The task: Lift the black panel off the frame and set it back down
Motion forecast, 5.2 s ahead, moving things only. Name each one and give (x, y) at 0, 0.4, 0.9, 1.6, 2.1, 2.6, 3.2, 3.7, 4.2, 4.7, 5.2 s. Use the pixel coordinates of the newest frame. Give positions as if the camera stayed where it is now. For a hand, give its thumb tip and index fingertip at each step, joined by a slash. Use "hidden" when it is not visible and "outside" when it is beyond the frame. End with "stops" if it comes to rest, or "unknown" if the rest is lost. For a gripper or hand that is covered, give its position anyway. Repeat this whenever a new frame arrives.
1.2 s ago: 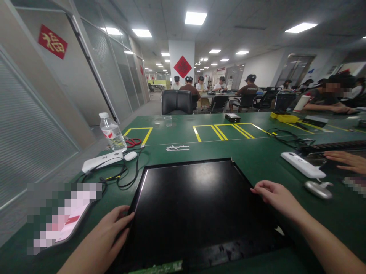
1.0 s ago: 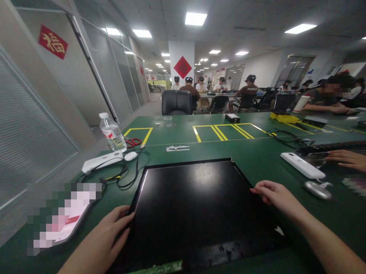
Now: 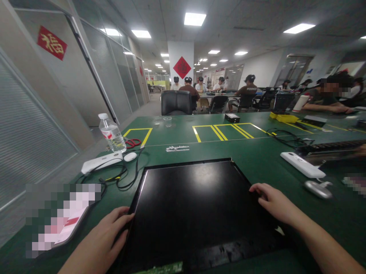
left hand: (126, 228)/(135, 218) (126, 228)/(135, 218) (127, 227)/(136, 218) (128, 227)/(136, 218) (128, 227)/(135, 218) (128, 227)/(135, 217) (117, 258)/(145, 248) (118, 260)/(146, 251) (131, 240)/(143, 227) (130, 221)/(127, 228) (125, 218)/(116, 231)
right hand: (262, 201)/(250, 193) (261, 200)/(252, 191) (260, 200)/(252, 189) (261, 199)/(249, 190) (262, 198)/(247, 188) (264, 198)/(248, 188) (262, 199)/(247, 189) (261, 199)/(247, 189) (259, 197)/(248, 189) (257, 192)/(252, 188) (255, 194)/(250, 191)

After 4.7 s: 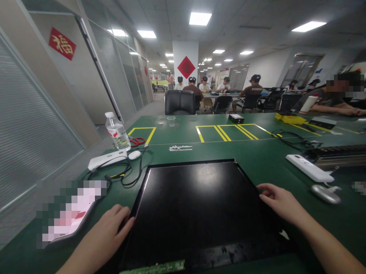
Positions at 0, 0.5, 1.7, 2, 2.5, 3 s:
left hand: (135, 217)/(132, 224) (130, 214)/(121, 226) (141, 212)/(126, 208) (141, 210)/(136, 198) (136, 207)/(141, 201) (127, 206)/(137, 196)

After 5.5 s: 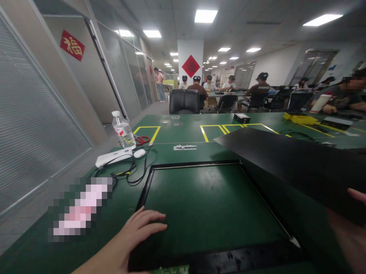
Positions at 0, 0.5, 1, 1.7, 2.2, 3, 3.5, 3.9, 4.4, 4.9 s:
black flat panel: hidden (311, 169) (300, 168) (292, 166) (290, 165) (219, 192) (185, 202) (185, 203) (192, 202) (197, 202)
left hand: outside/(167, 230) outside/(169, 238) outside/(170, 234) outside/(169, 235) outside/(168, 231) (117, 202)/(140, 194) (108, 204)/(117, 188) unknown

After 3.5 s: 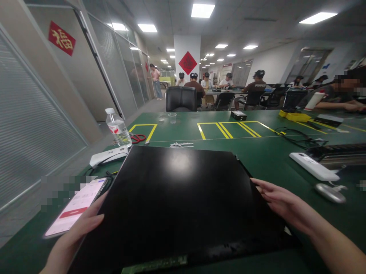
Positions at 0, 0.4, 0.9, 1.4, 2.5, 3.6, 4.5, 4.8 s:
black flat panel: (180, 199) (180, 200) (187, 199) (192, 199) (198, 200) stops
right hand: (263, 192)/(249, 181) (259, 187)/(256, 181) (263, 185)/(262, 184) (263, 185)/(265, 185) (264, 186)/(266, 189) (261, 191)/(262, 195) stops

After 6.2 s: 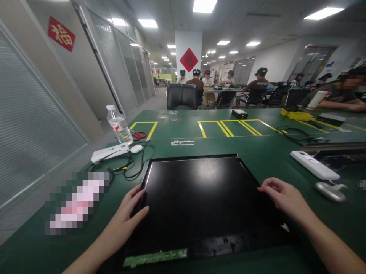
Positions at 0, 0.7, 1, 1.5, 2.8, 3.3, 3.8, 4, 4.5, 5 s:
left hand: (145, 204)/(147, 190) (134, 244)/(154, 236) (133, 243)/(154, 240) (137, 242)/(156, 240) (138, 210)/(135, 208) (136, 208)/(135, 215) (138, 202)/(124, 213) (136, 200)/(122, 210) (139, 201)/(123, 206) (142, 202)/(131, 193)

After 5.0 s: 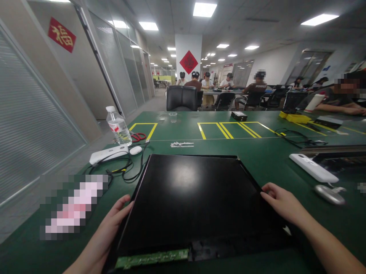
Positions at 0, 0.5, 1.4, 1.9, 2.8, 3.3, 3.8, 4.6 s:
black flat panel: (200, 197) (199, 198) (199, 199) (198, 198) (194, 196) (194, 194) (199, 193) (212, 193)
left hand: (142, 206)/(131, 196) (143, 207)/(138, 194) (138, 202)/(142, 191) (132, 197)/(139, 191) (135, 220)/(132, 188) (122, 206)/(125, 184) (118, 202)/(121, 183) (122, 195)/(136, 190)
right hand: (261, 192)/(262, 194) (261, 192)/(261, 194) (260, 192)/(261, 194) (261, 192)/(261, 194) (260, 184)/(256, 185) (261, 184)/(263, 194) (281, 182)/(260, 186) (287, 186)/(275, 182)

